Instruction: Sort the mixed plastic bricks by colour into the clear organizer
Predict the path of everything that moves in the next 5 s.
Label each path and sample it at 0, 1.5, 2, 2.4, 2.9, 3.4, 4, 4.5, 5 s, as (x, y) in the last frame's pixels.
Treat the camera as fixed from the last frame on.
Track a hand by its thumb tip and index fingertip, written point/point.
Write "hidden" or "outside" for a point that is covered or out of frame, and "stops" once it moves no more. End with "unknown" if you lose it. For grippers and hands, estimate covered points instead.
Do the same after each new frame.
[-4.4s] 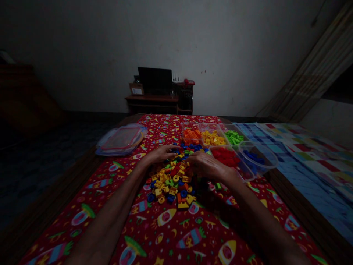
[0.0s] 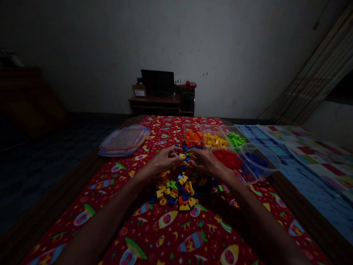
left hand: (184, 160)/(184, 153) (183, 161)/(186, 161) (183, 161)/(186, 162) (184, 163)/(187, 164) (185, 164)/(187, 166) (185, 164)/(187, 167) (184, 168)/(188, 166) (172, 157)/(176, 157) (168, 154)/(172, 155)
right hand: (190, 163)/(185, 155) (212, 140)/(208, 138) (215, 138)/(213, 135) unknown

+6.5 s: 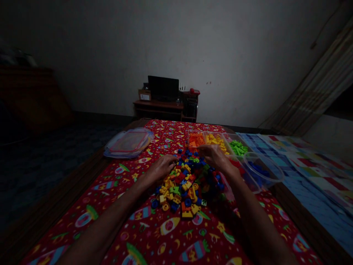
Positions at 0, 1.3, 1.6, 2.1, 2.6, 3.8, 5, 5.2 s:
lime green brick: hidden (194, 163) (192, 163) (186, 161) (182, 163) hidden hidden hidden
left hand: (174, 164)/(179, 162) (189, 168)/(190, 169) (191, 164)/(191, 158) (188, 163)/(188, 161) (182, 158)/(183, 159) (183, 170)/(181, 173) (181, 167)/(180, 168) (182, 160)/(181, 162)
right hand: (203, 155)/(196, 152) (200, 162)/(200, 164) (196, 161)/(192, 158) (199, 157)/(197, 158) (203, 130)/(203, 135) (195, 170)/(193, 171) (201, 134)/(202, 138) (193, 147)/(191, 148)

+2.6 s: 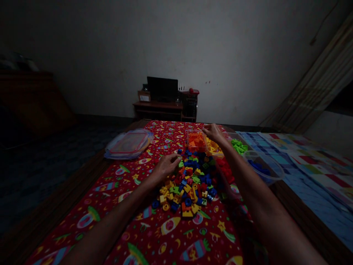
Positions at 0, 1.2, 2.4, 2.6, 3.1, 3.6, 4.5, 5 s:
green brick: hidden hidden hidden hidden (176, 162) (180, 161) (240, 144) hidden
left hand: (181, 159)/(182, 159) (182, 170)/(180, 173) (180, 167)/(180, 168) (181, 161)/(180, 163) (178, 153)/(176, 161) (181, 165)/(181, 159) (183, 163)/(184, 164) (182, 163)/(183, 165)
right hand: (202, 130)/(202, 134) (194, 170)/(192, 170) (199, 133)/(201, 138) (191, 147)/(190, 148) (189, 146)/(190, 148) (187, 165)/(183, 161) (240, 143)/(240, 142) unknown

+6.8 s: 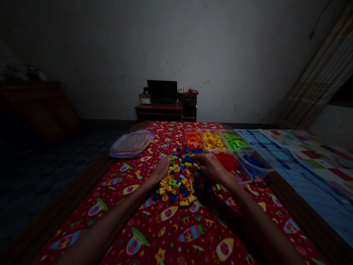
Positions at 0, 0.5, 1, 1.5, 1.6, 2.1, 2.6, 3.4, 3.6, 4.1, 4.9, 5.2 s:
small bunch of green bricks: hidden hidden hidden (194, 161) (202, 154) (228, 134) hidden hidden hidden hidden hidden hidden
green brick: hidden hidden hidden hidden hidden hidden hidden hidden hidden (178, 158) (183, 158) (215, 136)
left hand: (169, 160)/(172, 157) (175, 163)/(175, 160) (180, 160)/(180, 157) (191, 161)/(190, 155) (191, 162)/(191, 158) (182, 158)/(184, 159) (178, 164)/(180, 163) (176, 170)/(174, 169) (175, 164)/(175, 162) (178, 161)/(179, 155) (182, 158)/(179, 159) (177, 154)/(176, 156)
right hand: (200, 162)/(194, 164) (202, 163)/(199, 161) (202, 165)/(199, 164) (194, 165)/(190, 157) (192, 170)/(187, 162) (227, 136)/(223, 136) (198, 150)/(197, 152) (190, 153)/(191, 153) (188, 157)/(189, 157) (189, 155)/(189, 156) (185, 163)/(184, 162) (214, 139)/(213, 139)

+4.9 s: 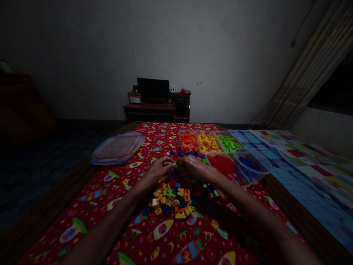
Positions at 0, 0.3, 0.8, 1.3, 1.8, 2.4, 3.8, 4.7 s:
green brick: (178, 163) (211, 139) hidden hidden hidden hidden hidden hidden
lime green brick: hidden hidden hidden hidden (166, 161) (179, 166) hidden hidden
left hand: (176, 164)/(173, 164) (172, 160)/(170, 162) (162, 161)/(164, 161) (166, 168)/(166, 167) (168, 164)/(168, 160) (178, 165)/(176, 158) (164, 159)/(165, 156) (165, 198)/(166, 180)
right hand: (180, 169)/(180, 168) (210, 142)/(209, 142) (206, 153)/(205, 153) (203, 161)/(203, 166) (201, 164)/(199, 166) (181, 168)/(177, 161) (204, 151)/(201, 151) (179, 202)/(172, 188)

